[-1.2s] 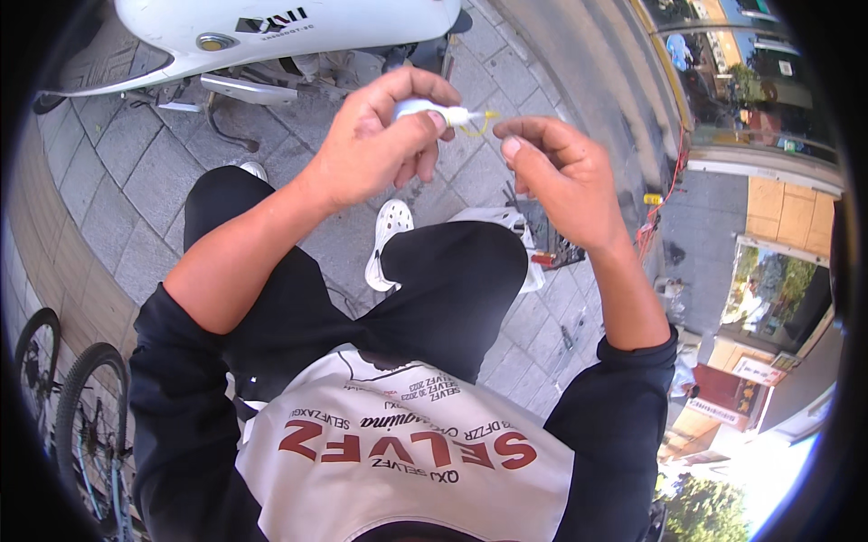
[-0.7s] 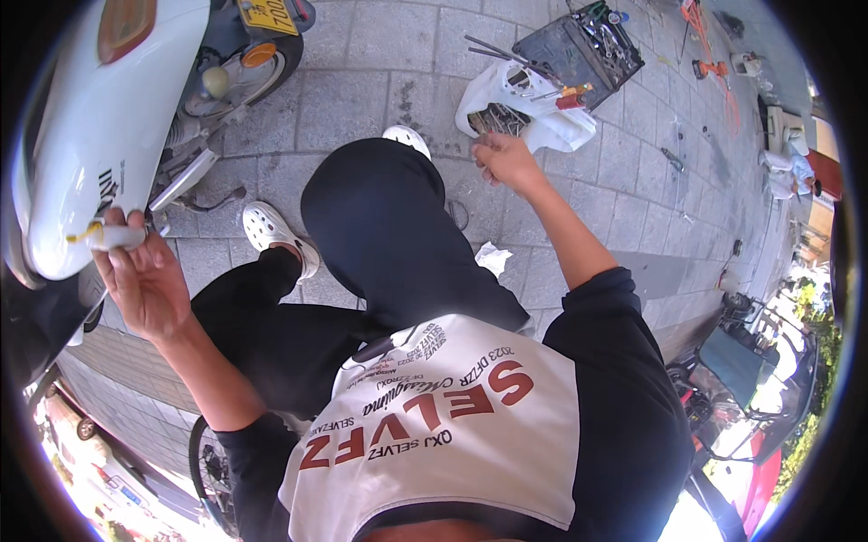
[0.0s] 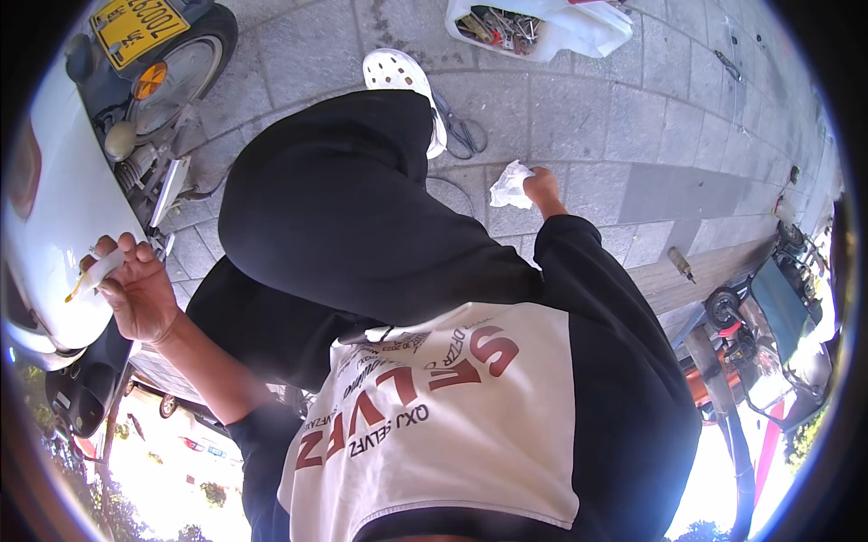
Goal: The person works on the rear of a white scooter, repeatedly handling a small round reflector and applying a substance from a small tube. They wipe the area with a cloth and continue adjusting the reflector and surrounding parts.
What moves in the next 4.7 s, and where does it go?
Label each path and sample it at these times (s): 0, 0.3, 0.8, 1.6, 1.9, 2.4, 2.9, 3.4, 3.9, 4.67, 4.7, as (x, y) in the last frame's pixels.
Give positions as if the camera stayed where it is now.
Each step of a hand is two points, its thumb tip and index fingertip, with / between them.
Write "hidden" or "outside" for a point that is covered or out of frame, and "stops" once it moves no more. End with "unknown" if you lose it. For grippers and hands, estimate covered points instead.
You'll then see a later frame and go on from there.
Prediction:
small white tube with yellow tip: (99, 271) (102, 249) (136, 223) hidden hidden hidden hidden hidden hidden (127, 251) (129, 249)
crumpled white tissue: (511, 187) (500, 98) (76, 261) (97, 400) (99, 387) (99, 368) (90, 343) (95, 326) (93, 345) (101, 274) (103, 272)
left hand: (102, 295)/(88, 257) (110, 280)/(94, 229) (135, 250)/(126, 193) (83, 314)/(76, 241) (108, 267)/(100, 210) (108, 245)/(97, 198) (128, 222)/(118, 184) (143, 222)/(122, 217) (141, 225)/(112, 211) (115, 284)/(96, 253) (117, 281)/(98, 250)
right hand: (523, 175)/(529, 168) (534, 114)/(518, 97) (208, 2)/outside (69, 223)/(75, 192) (75, 213)/(82, 184) (98, 205)/(68, 169) (112, 226)/(93, 195) (125, 183)/(113, 160) (115, 236)/(100, 212) (504, 92)/(507, 100) (503, 88)/(505, 97)

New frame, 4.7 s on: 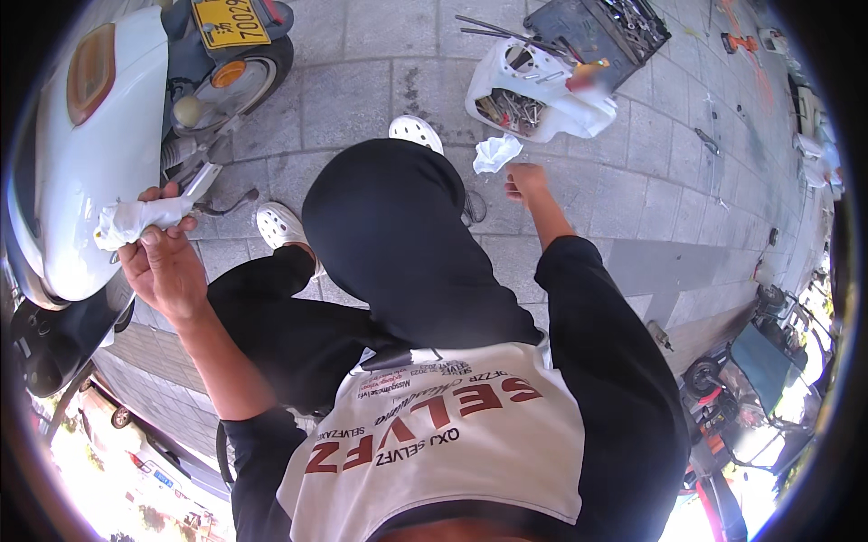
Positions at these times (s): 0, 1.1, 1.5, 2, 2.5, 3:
small white tube with yellow tip: (163, 211) (237, 175) hidden hidden hidden hidden
crumpled white tissue: (128, 222) (224, 151) hidden hidden hidden hidden
crumpled white tissue: (496, 153) (145, 108) (202, 254) (210, 255) (337, 224) (439, 191)
left hand: (142, 235)/(130, 199) (241, 186)/(234, 138) (240, 228)/(215, 185) (232, 280)/(203, 183) (321, 175)/(356, 137) (402, 151)/(423, 156)
right hand: (508, 166)/(508, 175) (206, 85)/(187, 59) (195, 265)/(174, 236) (207, 258)/(200, 197) (350, 282)/(315, 177) (452, 218)/(456, 172)

